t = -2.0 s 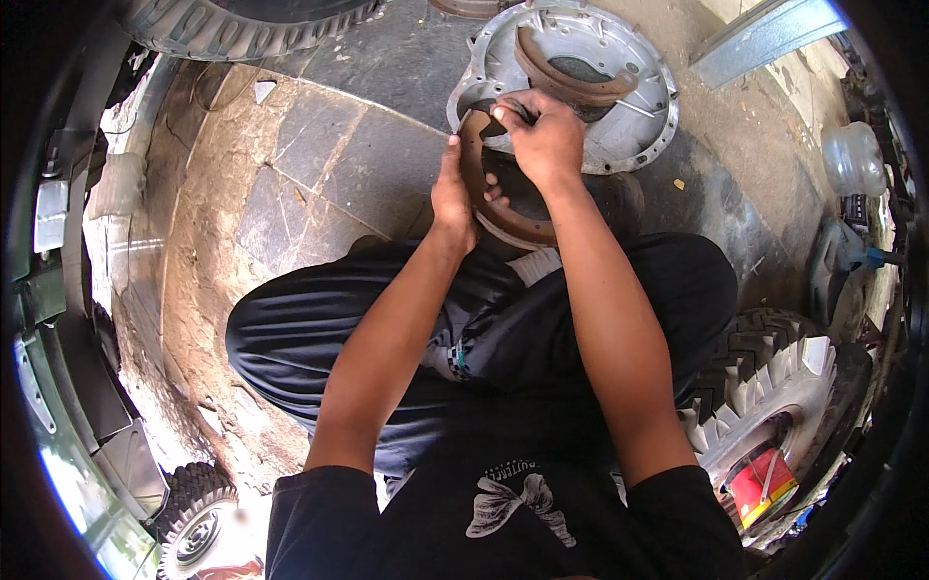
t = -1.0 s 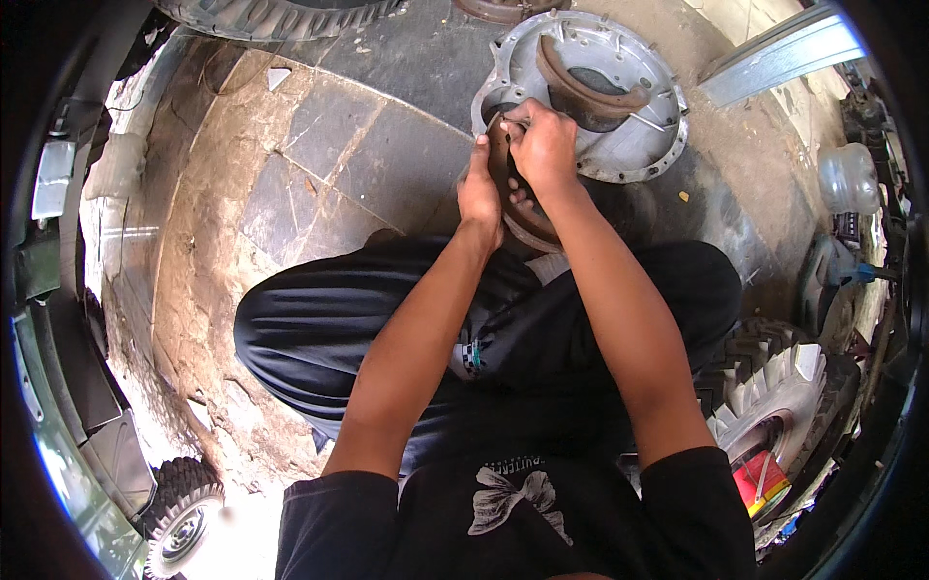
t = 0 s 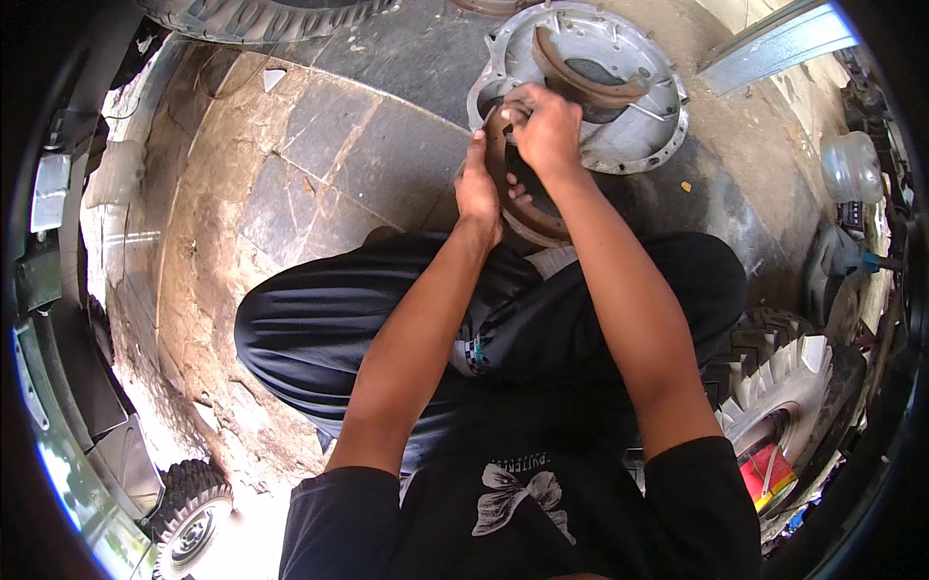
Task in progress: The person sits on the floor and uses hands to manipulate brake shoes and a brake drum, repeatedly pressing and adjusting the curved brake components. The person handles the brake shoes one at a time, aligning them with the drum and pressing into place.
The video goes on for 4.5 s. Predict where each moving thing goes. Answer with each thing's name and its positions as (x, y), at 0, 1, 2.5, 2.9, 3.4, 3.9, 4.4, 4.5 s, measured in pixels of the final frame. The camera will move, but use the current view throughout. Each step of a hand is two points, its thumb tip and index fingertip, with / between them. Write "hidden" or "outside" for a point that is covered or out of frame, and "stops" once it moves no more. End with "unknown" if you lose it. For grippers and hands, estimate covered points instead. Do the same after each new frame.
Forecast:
rusty curved brake shoe: (509, 204) (485, 193) (469, 200) (461, 182) stops
small piece of reddish sandpaper: (518, 109) (551, 67) (541, 64) (508, 103) (495, 124) (491, 133) stops
left hand: (474, 132)/(506, 153) (419, 124)/(472, 129) (401, 128)/(451, 128) (457, 122)/(446, 117) (468, 123)/(441, 111) (464, 122)/(437, 113) (458, 119)/(431, 104) (459, 122)/(435, 105)
right hand: (502, 117)/(506, 110) (558, 54)/(565, 54) (543, 56)/(524, 52) (514, 80)/(497, 84) (489, 109)/(479, 103) (481, 125)/(477, 108) (480, 112)/(468, 110) (481, 111)/(469, 111)

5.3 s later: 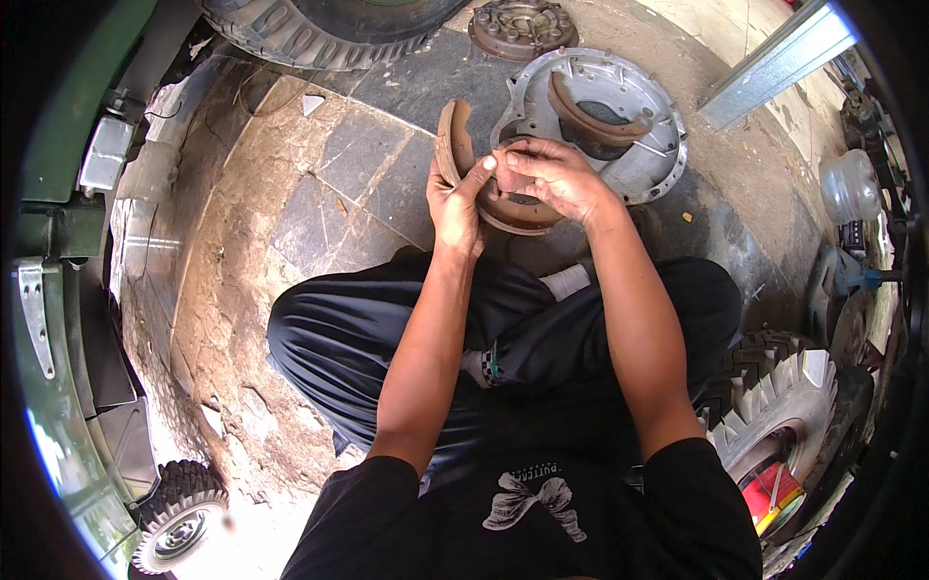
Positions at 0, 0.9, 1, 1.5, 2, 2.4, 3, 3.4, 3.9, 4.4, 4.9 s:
rusty curved brake shoe: (485, 206) (489, 201) (496, 211) (521, 235) (525, 241) (525, 242) (531, 246) stops
small piece of reddish sandpaper: (512, 170) (523, 135) (548, 125) (566, 145) (546, 153) (525, 163) (523, 163) (521, 156) (522, 157) (524, 166) (523, 168)
left hand: (489, 159)/(473, 146) (480, 152)/(478, 149) (477, 156)/(485, 158) (491, 174)/(515, 190) (491, 179)/(519, 194) (492, 181)/(519, 196) stops
right hand: (509, 154)/(498, 153) (517, 135)/(511, 127) (533, 130)/(532, 125) (549, 151)/(550, 150) (533, 159)/(534, 150) (519, 165)/(516, 160) stops

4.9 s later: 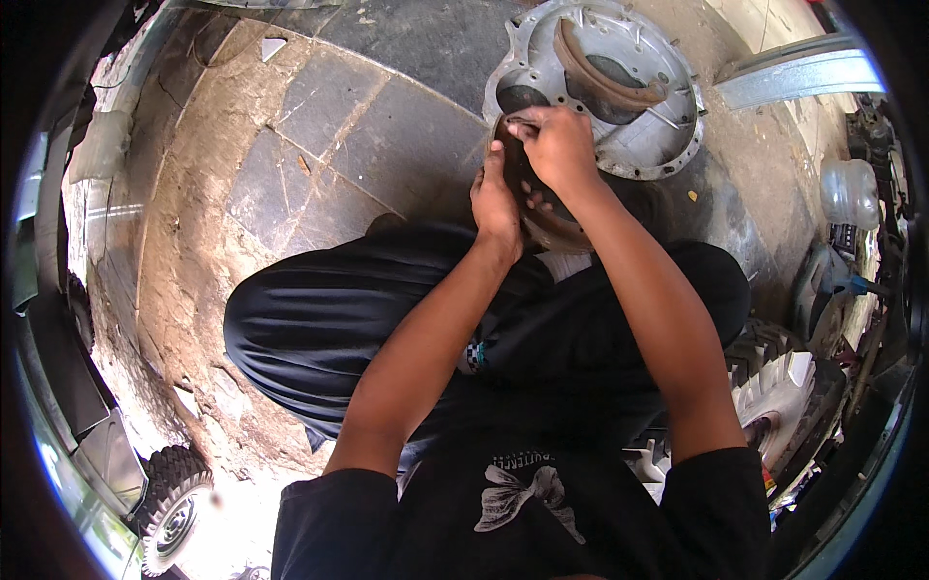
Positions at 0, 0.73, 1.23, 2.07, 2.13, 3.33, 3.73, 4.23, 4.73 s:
small piece of reddish sandpaper: (521, 123) (525, 116) (525, 124) (538, 136) (545, 132) (652, 125) (657, 125) (656, 128) (587, 119)
left hand: (492, 142)/(518, 160) (490, 141)/(517, 161) (491, 140)/(519, 160) (490, 145)/(517, 161) (492, 137)/(520, 154) (443, 123)/(527, 128) (465, 124)/(529, 134) (484, 128)/(526, 135) (469, 150)/(506, 160)
right hand: (513, 121)/(513, 116) (518, 120)/(517, 112) (517, 123)/(518, 116) (527, 140)/(528, 133) (540, 127)/(543, 118) (661, 113)/(632, 98) (666, 121)/(638, 97) (663, 120)/(650, 90) (571, 121)/(572, 111)

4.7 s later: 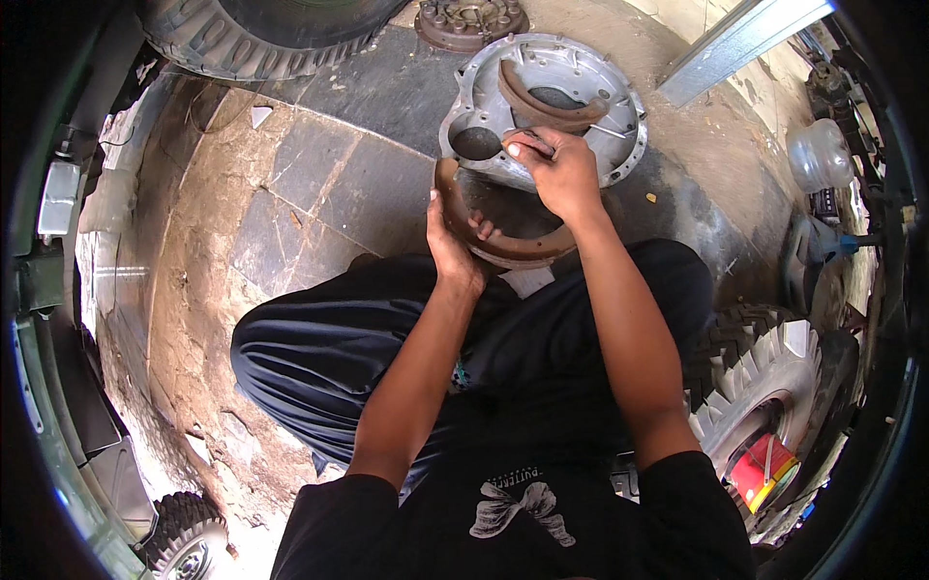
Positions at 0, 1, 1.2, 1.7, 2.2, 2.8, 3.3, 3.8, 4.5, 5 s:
rusty curved brake shoe: (478, 242) (492, 238) (494, 239) (497, 241) (486, 240) (447, 220) (343, 241) (366, 239) (421, 201) (420, 200)
small piece of reddish sandpaper: (527, 144) (477, 148) (489, 155) (484, 157) (474, 148) (566, 139) (523, 135) (524, 140) (493, 171) (492, 171)
left hand: (430, 189)/(465, 194) (451, 183)/(481, 195) (450, 187)/(481, 198) (451, 187)/(484, 198) (448, 186)/(482, 196) (377, 173)/(418, 150) (236, 236)/(270, 187) (320, 200)/(300, 179) (473, 186)/(429, 177) (468, 181)/(427, 170)
right hand: (512, 149)/(513, 140) (472, 154)/(470, 149) (475, 158)/(478, 150) (472, 163)/(476, 150) (463, 160)/(468, 151) (539, 143)/(539, 121) (522, 133)/(515, 127) (518, 136)/(503, 127) (493, 167)/(474, 155) (493, 166)/(475, 152)

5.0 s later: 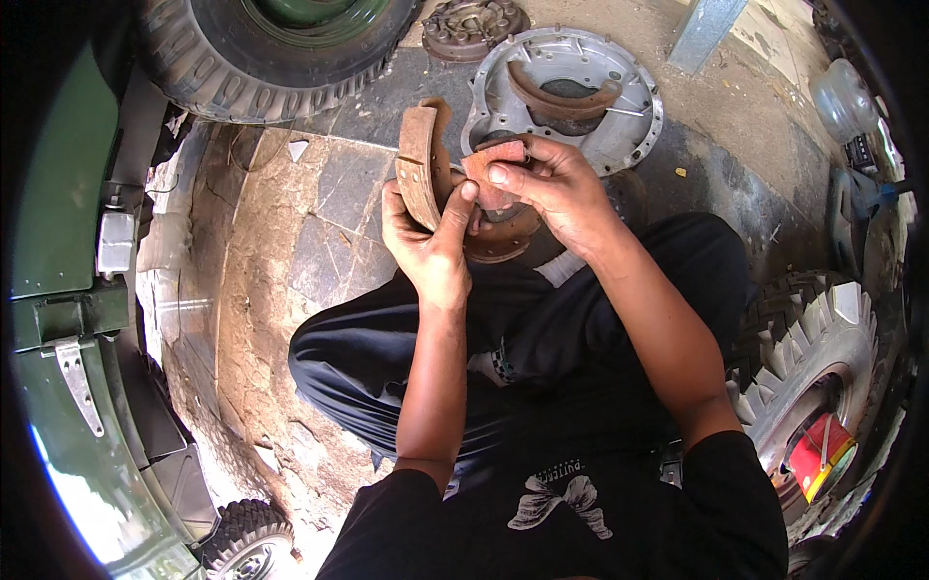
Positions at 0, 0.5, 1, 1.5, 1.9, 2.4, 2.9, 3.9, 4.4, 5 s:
rusty curved brake shoe: (433, 207) (439, 203) (440, 205) (428, 204) (431, 202) (429, 203) (428, 201) (431, 207) (431, 201) (414, 197)
small piece of reddish sandpaper: (493, 171) (493, 164) (497, 154) (491, 157) (496, 171) (494, 185) (491, 176) (495, 206) (492, 209) (482, 208)
left hand: (472, 184)/(435, 180) (483, 184)/(442, 184) (480, 186)/(442, 184) (471, 184)/(432, 186) (472, 181)/(436, 183) (466, 179)/(435, 182) (467, 179)/(433, 177) (470, 191)/(435, 182) (467, 190)/(436, 181) (451, 188)/(423, 172)
right hand: (492, 166)/(476, 156) (495, 158)/(485, 149) (500, 148)/(496, 137) (492, 160)/(489, 138) (496, 172)/(483, 153) (500, 177)/(485, 167) (496, 180)/(481, 160) (493, 189)/(483, 181) (493, 197)/(481, 186) (480, 223)/(467, 183)

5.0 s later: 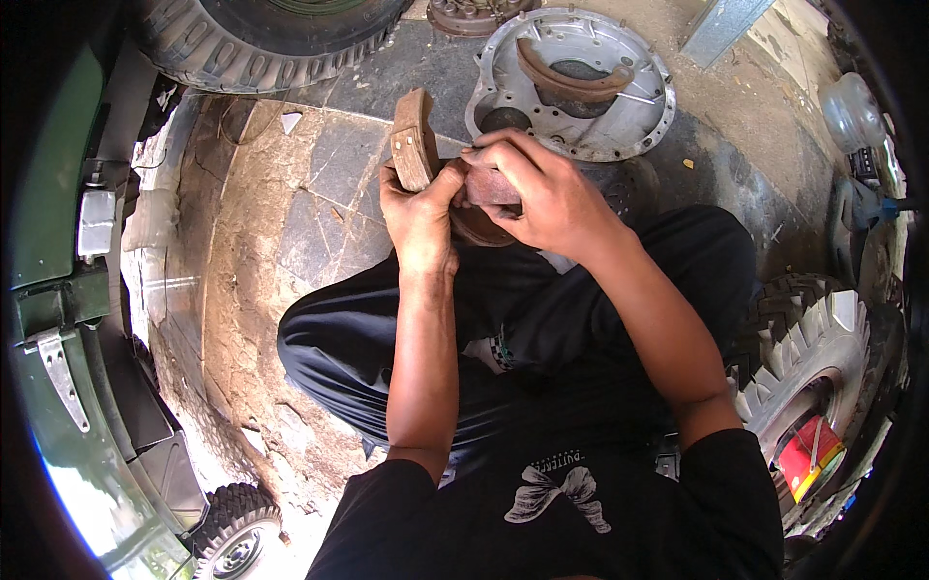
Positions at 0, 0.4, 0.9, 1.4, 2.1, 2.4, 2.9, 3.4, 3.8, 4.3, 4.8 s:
rusty curved brake shoe: (417, 171) (423, 171) (432, 172) (428, 174) (504, 223) (511, 220) (517, 219) (522, 221) stops
small piece of reddish sandpaper: (489, 186) (496, 187) (510, 171) (515, 155) (564, 115) (559, 115) (522, 142) (510, 148) (512, 149) (510, 144) (506, 140)
left hand: (457, 164)/(427, 146) (462, 166)/(438, 150) (474, 162)/(443, 151) (462, 155)/(437, 146) (462, 158)/(489, 161) (469, 159)/(499, 163) (464, 163)/(504, 170) (468, 165)/(506, 174) stops
right hand: (487, 202)/(477, 158) (485, 184)/(487, 163) (493, 173)/(490, 152) (496, 159)/(493, 146) (543, 115)/(542, 102) (538, 115)/(536, 103) (517, 140)/(515, 130) (501, 143)/(502, 135) stops

